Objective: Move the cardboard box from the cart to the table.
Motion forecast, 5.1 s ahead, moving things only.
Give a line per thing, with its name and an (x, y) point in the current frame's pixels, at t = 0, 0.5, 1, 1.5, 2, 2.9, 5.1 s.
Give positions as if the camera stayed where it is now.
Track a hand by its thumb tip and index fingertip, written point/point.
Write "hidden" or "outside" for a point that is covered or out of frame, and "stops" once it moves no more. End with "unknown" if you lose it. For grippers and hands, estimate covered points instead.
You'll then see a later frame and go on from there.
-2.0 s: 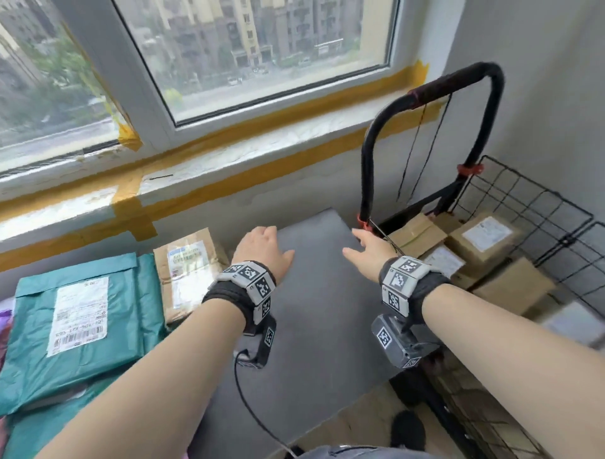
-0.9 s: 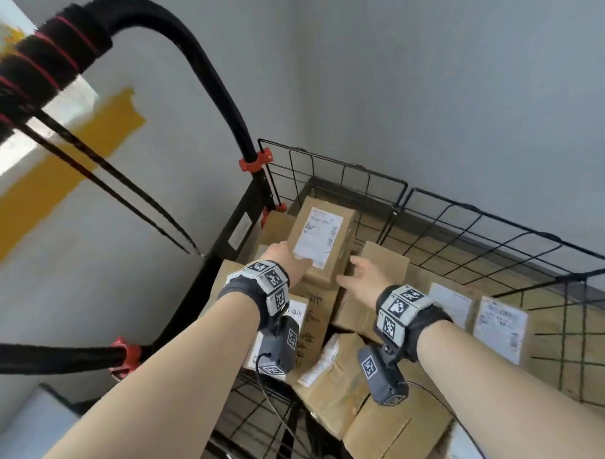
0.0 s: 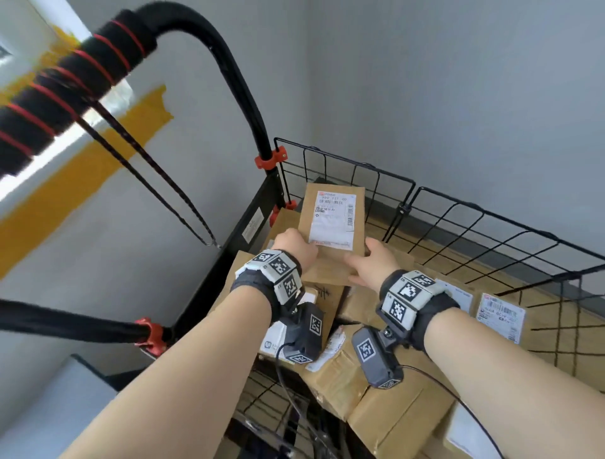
cardboard box with red-marked white label: (333, 227) (272, 253) outside outside outside outside outside
cardboard box with blue-marked white label: (402, 407) (402, 407) hidden hidden hidden hidden (413, 421)
left hand: (311, 244)/(301, 239) (250, 328)/(236, 318) outside outside outside outside (420, 360)/(411, 356)
right hand: (343, 252)/(346, 239) (316, 309)/(322, 272) outside outside outside outside (460, 375)/(460, 379)

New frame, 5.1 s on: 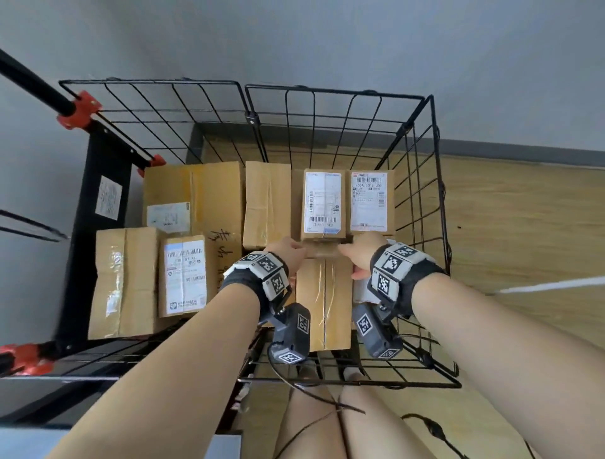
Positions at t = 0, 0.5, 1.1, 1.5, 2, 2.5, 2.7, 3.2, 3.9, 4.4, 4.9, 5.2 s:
cardboard box with blue-marked white label: (324, 301) (285, 227) (86, 356) outside outside outside outside outside outside outside outside outside
left hand: (306, 251)/(303, 251) (278, 243)/(272, 256) outside/(32, 445) outside outside outside outside outside outside outside outside outside
right hand: (339, 248)/(345, 251) (311, 230)/(317, 205) (98, 412)/(48, 388) outside outside outside/(16, 453) outside outside outside outside outside outside

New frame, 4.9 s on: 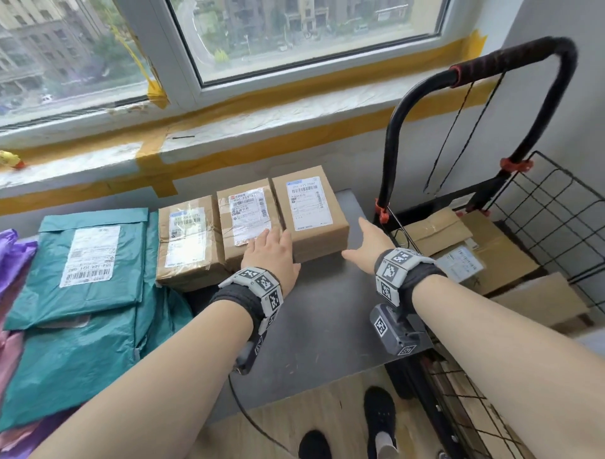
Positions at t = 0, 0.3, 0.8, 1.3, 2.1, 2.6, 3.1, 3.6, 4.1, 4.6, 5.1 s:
wide cardboard box with wrinkled label: (433, 233) (433, 233) (433, 233) (433, 233) (445, 225) (505, 202) (476, 211) (401, 217) (372, 224) (362, 205) (361, 198)
left hand: (301, 258)/(286, 224) (361, 267)/(353, 240) (493, 266)/(478, 245) (478, 234)/(460, 219) (459, 242)/(449, 206) (539, 192)/(493, 156) (467, 191)/(423, 179) (365, 197)/(357, 190) (341, 227)/(335, 200) (339, 227)/(325, 200) (312, 225)/(284, 201)
right hand: (343, 249)/(361, 217) (402, 277)/(422, 251) (551, 303)/(571, 295) (521, 262)/(531, 260) (484, 254)/(488, 259) (564, 202)/(567, 222) (527, 220)/(521, 226) (438, 217)/(434, 219) (396, 226)/(399, 232) (387, 194)/(390, 204) (345, 214)/(361, 195)

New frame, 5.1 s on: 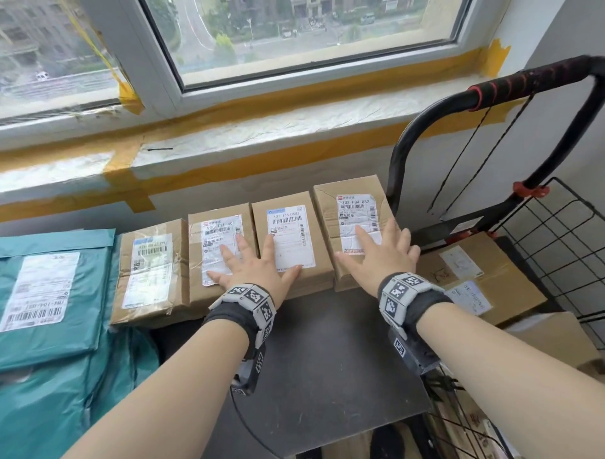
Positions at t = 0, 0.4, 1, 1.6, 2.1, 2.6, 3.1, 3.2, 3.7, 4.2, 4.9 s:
cardboard box with yellow-marked white label: (553, 338) (553, 338) (553, 338) (553, 338) (553, 338) (553, 338) (556, 345) (565, 342) outside outside (282, 371)
left hand: (299, 262)/(269, 231) (301, 264)/(271, 232) (329, 265)/(311, 226) (494, 307)/(482, 263) outside/(582, 326) (566, 348)/(541, 334) (528, 344)/(516, 333) (533, 341)/(523, 329) (591, 319)/outside outside outside
right hand: (338, 251)/(357, 226) (338, 251)/(358, 223) (384, 249)/(381, 225) (604, 357)/(597, 328) outside (586, 375)/(589, 373) (547, 354)/(571, 359) (556, 353)/(588, 359) outside outside (325, 437)/(303, 402)

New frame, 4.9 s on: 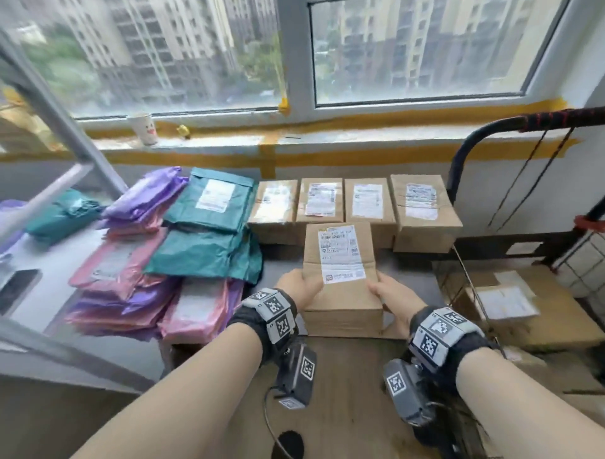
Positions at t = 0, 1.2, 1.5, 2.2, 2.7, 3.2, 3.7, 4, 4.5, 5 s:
cardboard box with yellow-marked white label: (341, 274) (273, 266) (274, 267) (261, 257) stops
left hand: (322, 277)/(315, 289) (246, 282)/(252, 272) (249, 287)/(252, 277) (399, 299)/(391, 281) (554, 338)/(537, 319) (595, 346)/(576, 336) (556, 367)/(543, 355) (578, 386)/(565, 369) outside outside
right hand: (369, 285)/(358, 271) (278, 277)/(279, 264) (278, 275)/(281, 261) (453, 315)/(451, 301) outside outside (581, 455)/outside (572, 448)/outside (592, 448)/outside outside

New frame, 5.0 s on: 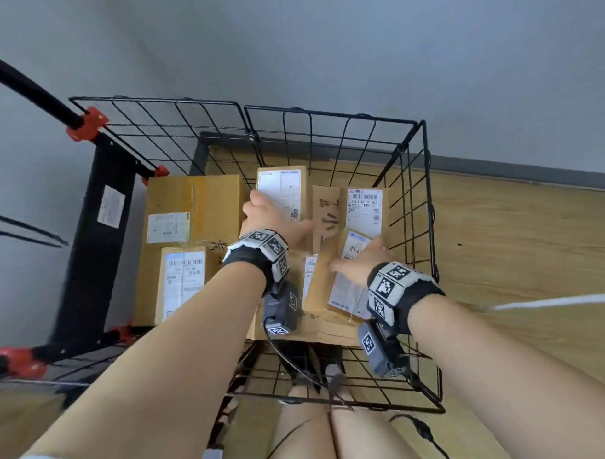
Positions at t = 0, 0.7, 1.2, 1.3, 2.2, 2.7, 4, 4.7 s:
small narrow labeled cardboard box: (282, 201) outside outside outside outside outside outside outside
small cardboard box with large label: (347, 276) (149, 333) outside outside outside outside outside hidden
left hand: (310, 224)/(257, 194) (28, 430)/outside outside outside outside outside outside outside
right hand: (331, 264)/(376, 241) (104, 330)/(171, 213) outside outside outside outside outside (188, 380)/(205, 330)

